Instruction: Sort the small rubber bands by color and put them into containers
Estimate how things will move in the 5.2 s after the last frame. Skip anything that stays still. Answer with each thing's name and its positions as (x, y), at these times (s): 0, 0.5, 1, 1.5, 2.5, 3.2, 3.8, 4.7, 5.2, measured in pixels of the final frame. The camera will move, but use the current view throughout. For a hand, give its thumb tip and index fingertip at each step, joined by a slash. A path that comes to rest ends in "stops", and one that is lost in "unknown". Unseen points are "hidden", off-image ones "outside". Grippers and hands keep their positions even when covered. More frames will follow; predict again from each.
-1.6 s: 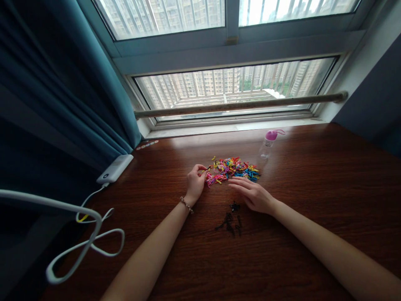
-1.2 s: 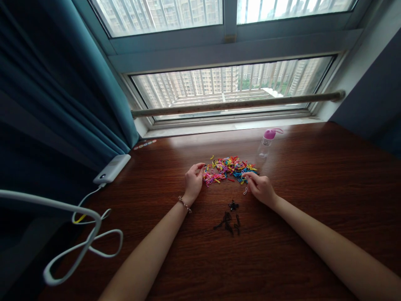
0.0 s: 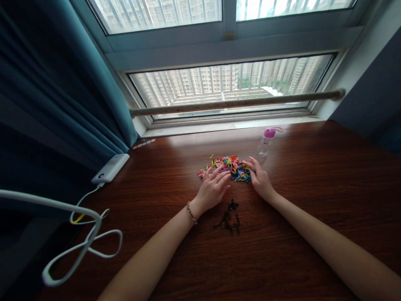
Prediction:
pile of colorful rubber bands: (228, 168) (226, 167) (226, 167) (227, 166) (232, 171) (230, 172) (232, 172) (233, 175) (233, 175)
black rubber band: hidden hidden hidden hidden hidden hidden (243, 170) (230, 194) (229, 200)
left hand: (229, 186)/(234, 176) (232, 190)/(238, 179) (230, 187)/(234, 180) (224, 180)/(227, 181) (220, 175)/(225, 173) (222, 180)/(223, 177) (222, 179)/(223, 180) (222, 179)/(224, 183) (230, 201)/(232, 204)
right hand: (251, 171)/(248, 158) (248, 174)/(242, 165) (245, 176)/(238, 170) (245, 176)/(237, 172) (252, 168)/(246, 166) (247, 172)/(245, 171) (247, 174)/(244, 172) (236, 194)/(229, 193) (241, 182)/(237, 182)

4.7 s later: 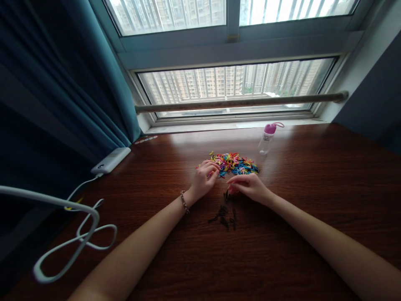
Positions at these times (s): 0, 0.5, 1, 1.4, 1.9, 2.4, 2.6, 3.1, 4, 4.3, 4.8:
pile of colorful rubber bands: (232, 164) (232, 164) (225, 160) (225, 162) (226, 160) (225, 161) (225, 160) (221, 164) stops
left hand: (219, 171)/(221, 176) (226, 193)/(228, 197) (221, 175)/(227, 166) (216, 170)/(216, 170) (222, 179)/(227, 166) (216, 172)/(219, 168) (212, 168)/(215, 162) (213, 166)/(214, 155) (208, 153)/(212, 154) (209, 156)/(209, 155) (212, 157)/(211, 155)
right hand: (232, 186)/(226, 185) (238, 173)/(234, 175) (233, 170)/(224, 165) (241, 161)/(236, 160) (245, 157)/(241, 150) (240, 158)/(236, 157) (230, 168)/(227, 169) (231, 165)/(225, 163) (239, 159)/(234, 158) (240, 160)/(234, 156) (234, 168)/(226, 161)

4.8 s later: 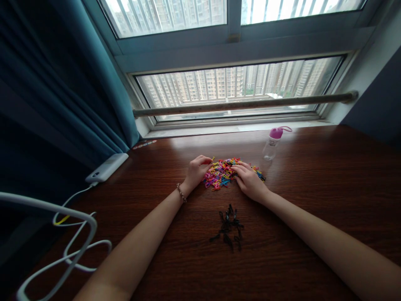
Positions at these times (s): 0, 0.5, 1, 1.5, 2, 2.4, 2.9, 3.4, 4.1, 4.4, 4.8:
pile of colorful rubber bands: (224, 172) (226, 172) (227, 172) (229, 172) stops
black rubber band: hidden hidden (242, 164) (244, 165) (220, 213) (221, 214) hidden hidden hidden hidden hidden
left hand: (214, 165)/(213, 162) (212, 165)/(214, 163) (212, 163)/(213, 163) (213, 163)/(213, 162) (211, 161)/(212, 163) (213, 163)/(214, 166) (232, 187)/(233, 188) (223, 173)/(228, 167) (224, 173)/(227, 170) (222, 170)/(225, 170) (220, 168)/(223, 163)
right hand: (238, 176)/(229, 169) (242, 172)/(236, 162) (244, 167)/(241, 164) (245, 166)/(243, 165) (224, 213)/(221, 213) (241, 172)/(235, 169) (246, 168)/(241, 164) (249, 168)/(241, 167) (251, 166)/(243, 165) (249, 169)/(241, 169) (251, 167)/(242, 164)

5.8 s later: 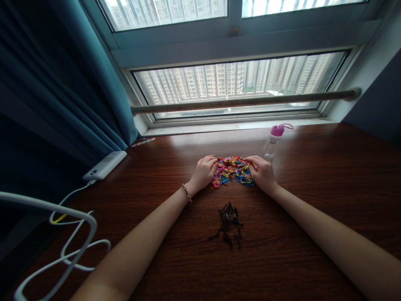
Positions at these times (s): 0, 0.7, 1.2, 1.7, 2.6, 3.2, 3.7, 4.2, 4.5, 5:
black rubber band: hidden hidden (244, 161) (226, 190) hidden hidden hidden hidden hidden hidden
black rubber band: (218, 160) (222, 161) (216, 158) (215, 158) (225, 181) (234, 201) stops
left hand: (218, 164)/(220, 162) (222, 169)/(225, 165) (214, 162)/(216, 160) (215, 162)/(214, 157) (241, 199)/(233, 199) (225, 171)/(227, 169) (217, 166)/(220, 165) (216, 164)/(217, 164) (216, 165)/(219, 161) (223, 172)/(229, 166)

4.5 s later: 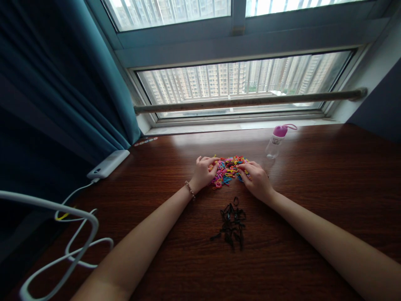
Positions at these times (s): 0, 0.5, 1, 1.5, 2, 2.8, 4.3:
left hand: (218, 165)/(221, 161) (225, 172)/(231, 166) (227, 174)/(233, 166) (224, 169)/(227, 165) (226, 173)/(233, 170) (219, 165)/(221, 165) (227, 172)/(224, 170)
right hand: (241, 171)/(236, 169) (241, 171)/(236, 169) (243, 170)/(238, 168) (244, 169)/(239, 168) (247, 167)/(243, 163) (246, 168)/(241, 167) (238, 180)/(226, 173)

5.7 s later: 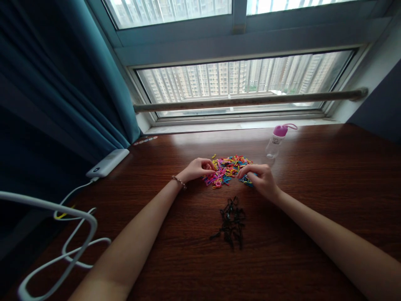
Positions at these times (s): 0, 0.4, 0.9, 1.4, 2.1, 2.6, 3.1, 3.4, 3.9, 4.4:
black rubber band: hidden hidden hidden (254, 159) (251, 159) (254, 157) (226, 207) (229, 207) hidden hidden
left hand: (216, 173)/(214, 172) (216, 173)/(213, 173) (215, 174)/(215, 173) (214, 169)/(212, 169) (213, 168)/(212, 167) (212, 167)/(211, 167) (214, 164)/(214, 166) (225, 175)/(229, 171) (219, 165)/(221, 169) (216, 165)/(215, 162)
right hand: (249, 173)/(241, 178) (263, 160)/(257, 159) (250, 165)/(249, 163) (255, 157)/(254, 157) (254, 160)/(251, 158) (253, 158)/(252, 161) (234, 203)/(222, 205) (253, 160)/(249, 160) (257, 159)/(253, 159) (259, 159)/(254, 158)

